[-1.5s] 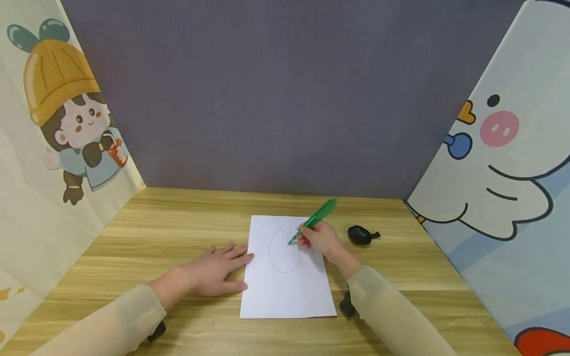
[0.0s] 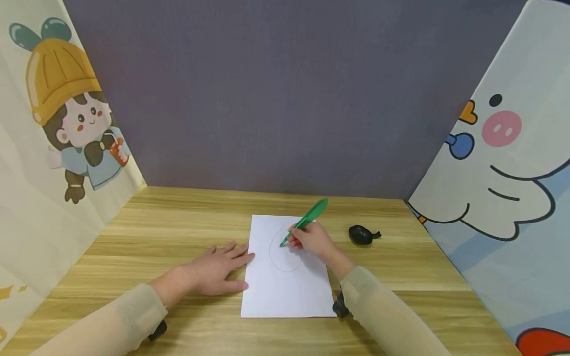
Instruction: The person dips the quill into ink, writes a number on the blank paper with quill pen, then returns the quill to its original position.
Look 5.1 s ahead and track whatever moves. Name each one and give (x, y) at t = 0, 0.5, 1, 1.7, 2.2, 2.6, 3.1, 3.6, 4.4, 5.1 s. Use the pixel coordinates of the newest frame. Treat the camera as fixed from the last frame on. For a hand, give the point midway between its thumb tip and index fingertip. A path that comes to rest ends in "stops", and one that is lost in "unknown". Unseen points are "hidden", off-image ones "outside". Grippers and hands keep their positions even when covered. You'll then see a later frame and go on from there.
green quill pen: (304, 222) (300, 224) (299, 225) (297, 227) (296, 229) (297, 230) (298, 230) (320, 226) (348, 229) (364, 229)
right hand: (293, 233) (289, 235) (288, 237) (286, 241) (285, 243) (285, 244) (287, 242) (309, 235) (337, 237) (351, 236)

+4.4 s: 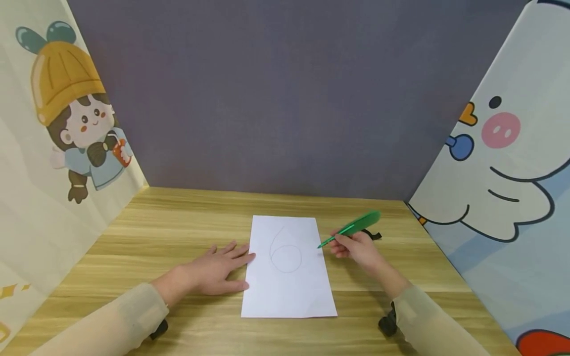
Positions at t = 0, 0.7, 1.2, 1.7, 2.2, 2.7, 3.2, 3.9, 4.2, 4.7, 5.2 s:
green quill pen: (348, 229) (364, 230) (370, 235) (366, 243) (369, 243) (372, 248) (379, 251) (388, 257) stops
right hand: (337, 238) (351, 237) (356, 236) (359, 233) (364, 227) (371, 232) (382, 240) (391, 248) stops

